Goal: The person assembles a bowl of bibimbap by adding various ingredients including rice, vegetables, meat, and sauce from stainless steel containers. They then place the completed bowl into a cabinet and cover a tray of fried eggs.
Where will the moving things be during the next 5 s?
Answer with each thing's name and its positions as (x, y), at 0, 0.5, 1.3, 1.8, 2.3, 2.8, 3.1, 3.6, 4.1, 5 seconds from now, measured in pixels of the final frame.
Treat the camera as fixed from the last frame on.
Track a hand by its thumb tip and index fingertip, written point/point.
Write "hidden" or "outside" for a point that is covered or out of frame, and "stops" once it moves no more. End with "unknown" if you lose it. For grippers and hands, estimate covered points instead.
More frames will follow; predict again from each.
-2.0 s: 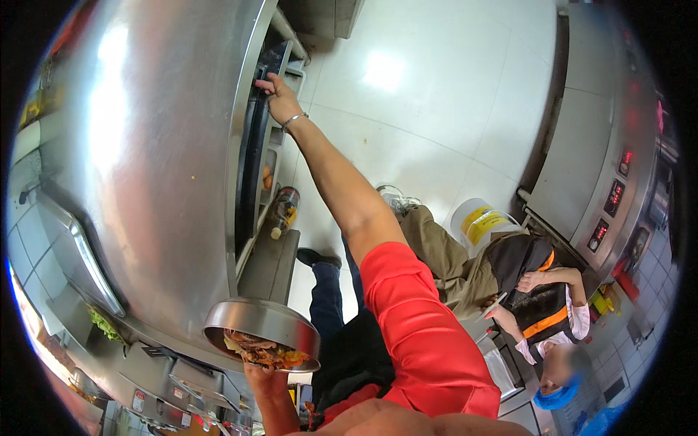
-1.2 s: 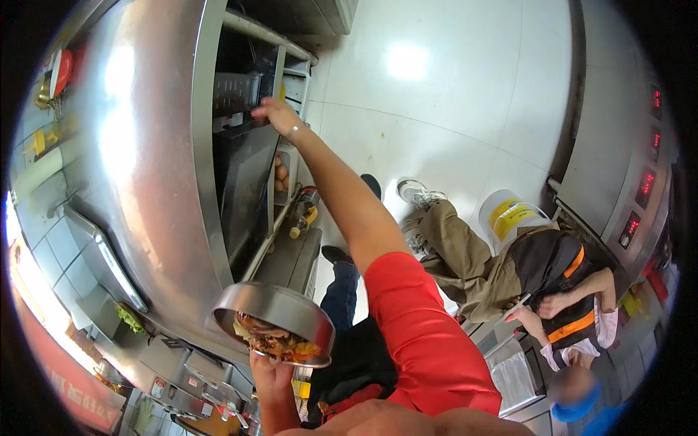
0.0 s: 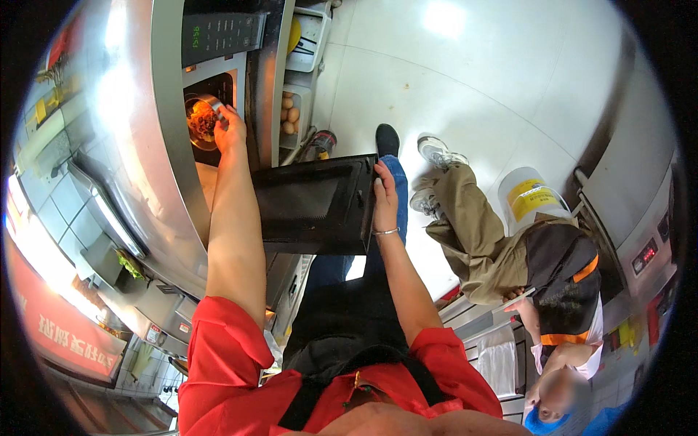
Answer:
black microwave door: (311, 205) (258, 148) (221, 119) (233, 113) hidden hidden hidden hidden hidden hidden
left hand: (215, 120)/(224, 109) (308, 195)/(295, 148) (260, 171)/(236, 145) (312, 234)/(295, 195) (316, 374)/(306, 354) (302, 374)/(294, 365) (288, 360)/(284, 351) (253, 318)/(253, 315) (255, 337)/(257, 333) (256, 364)/(261, 361)
right hand: (378, 180)/(376, 167) (324, 85)/(322, 78) (264, 45)/(261, 18) (283, 36)/(280, 18) (376, 222)/(379, 203) (305, 321)/(294, 310) (297, 343)/(286, 337) (287, 334)/(279, 327) (279, 340)/(274, 335) (270, 359)/(265, 356)

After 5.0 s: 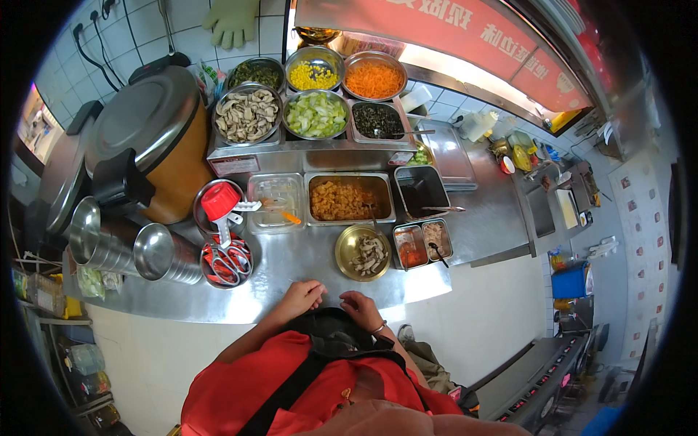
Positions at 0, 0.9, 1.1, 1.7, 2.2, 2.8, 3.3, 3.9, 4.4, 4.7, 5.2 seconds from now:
left hand: (320, 288)/(324, 294) (315, 283)/(318, 290) (316, 279)/(318, 287) (313, 276)/(315, 287) (310, 270)/(311, 285) (324, 271)/(327, 264) (324, 278)/(322, 275) (323, 278)/(319, 278) (321, 279)/(319, 278) (311, 278)/(312, 277) (311, 294)/(311, 296)
right hand: (342, 305)/(343, 297) (330, 301)/(329, 291) (328, 298)/(326, 288) (327, 297)/(324, 287) (324, 282)/(324, 274) (321, 286)/(314, 272) (329, 279)/(314, 276) (329, 279)/(314, 279) (324, 281)/(313, 280) (307, 278)/(304, 273) (299, 96)/(297, 93)

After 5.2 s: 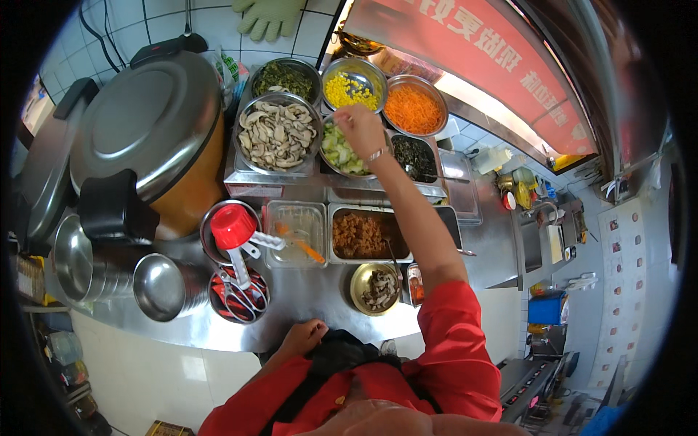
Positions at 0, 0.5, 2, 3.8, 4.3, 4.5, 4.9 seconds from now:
left hand: (326, 329)/(324, 329) (318, 322)/(318, 324) (318, 320)/(318, 323) (322, 324)/(321, 327) (350, 320)/(352, 325) (368, 338)/(369, 342) (376, 369)/(372, 372)
right hand: (340, 122)/(339, 118) (338, 92)/(337, 88) (347, 84)/(347, 86) (418, 190)/(420, 187) (379, 354)/(379, 351) (396, 363)/(395, 358) (374, 387)/(376, 384)

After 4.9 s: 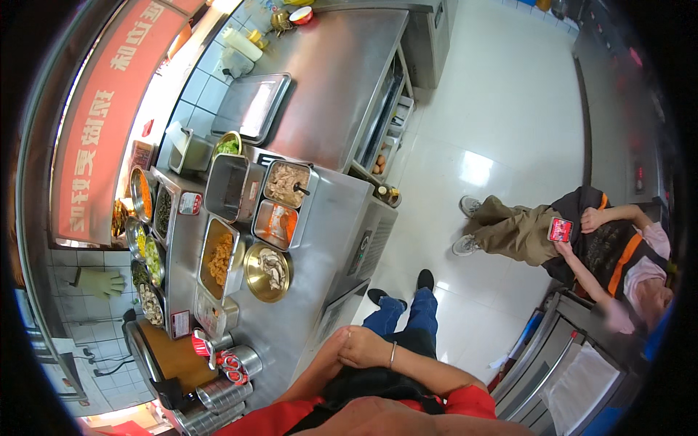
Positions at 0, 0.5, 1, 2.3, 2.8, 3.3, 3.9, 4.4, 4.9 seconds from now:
left hand: (341, 331)/(355, 330) (359, 341)/(369, 345) (335, 338)/(347, 340) (288, 330)/(297, 333) (281, 331)/(290, 337) (232, 351)/(239, 338) (35, 317)/(31, 308) unknown
right hand: (338, 358)/(342, 352) (353, 366)/(358, 362) (324, 373)/(330, 370) (286, 368)/(289, 364) (283, 371)/(284, 366) (279, 369)/(263, 367) (289, 345)/(273, 340) (295, 344)/(280, 338) (303, 351)/(289, 344)

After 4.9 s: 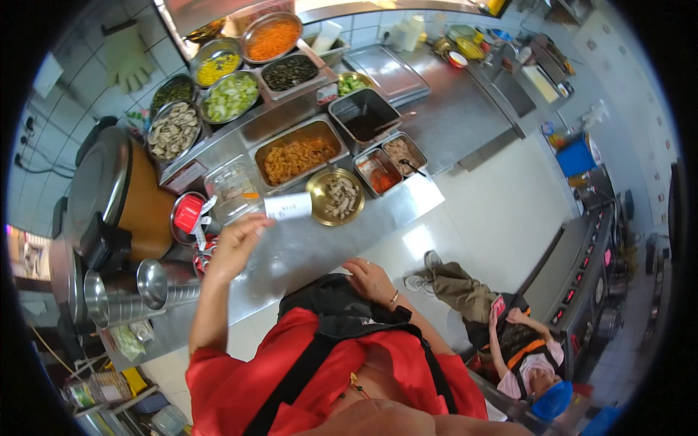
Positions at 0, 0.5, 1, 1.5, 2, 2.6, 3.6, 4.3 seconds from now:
white paper order slip: (288, 206) (326, 249) (364, 251) (437, 168) (412, 128) stops
left hand: (262, 231)/(271, 224) (308, 250)/(315, 250) (339, 252)/(348, 255) (382, 212)/(388, 205) (411, 201)/(413, 199) (424, 186)/(427, 184) (446, 174)/(443, 172) (444, 142)/(444, 140)
right hand: (350, 278)/(347, 266) (355, 286)/(352, 275) (368, 263)/(370, 255) (438, 188)/(436, 185) (421, 139)/(419, 138) (439, 150)/(436, 148) (360, 100)/(358, 98) (429, 101)/(427, 103)

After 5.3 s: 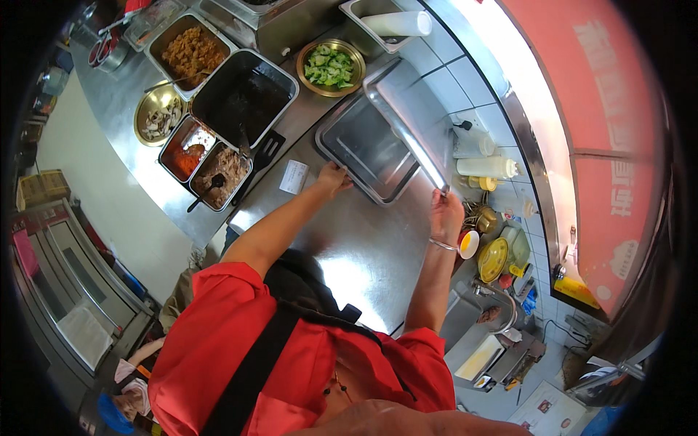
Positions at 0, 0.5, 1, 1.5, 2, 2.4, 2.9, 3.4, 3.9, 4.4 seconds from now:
steel tray lid: (409, 123) (435, 121) (448, 127) (465, 139) (465, 159) (446, 155) (418, 132) (392, 130) stops
steel tray of fried eggs: (365, 147) (375, 145) (383, 153) (385, 178) (395, 179) (370, 185) (364, 166) (359, 169) (356, 182) (361, 185)
left hand: (345, 169)/(347, 166) (340, 195)/(342, 193) (327, 171)/(324, 159) (340, 228)/(338, 221) (335, 177)/(329, 172) (321, 211)/(317, 211) (339, 207)/(334, 207) (345, 204)/(340, 205) (347, 192)/(347, 192) (347, 163)/(349, 166)
right hand: (448, 193)/(445, 190) (468, 190)/(465, 187) (474, 201)/(467, 191) (481, 228)/(480, 226) (482, 248)/(483, 246) (473, 246)/(472, 245) (459, 207)/(457, 201) (423, 200)/(421, 194) (404, 202)/(401, 194) (414, 198)/(410, 190)

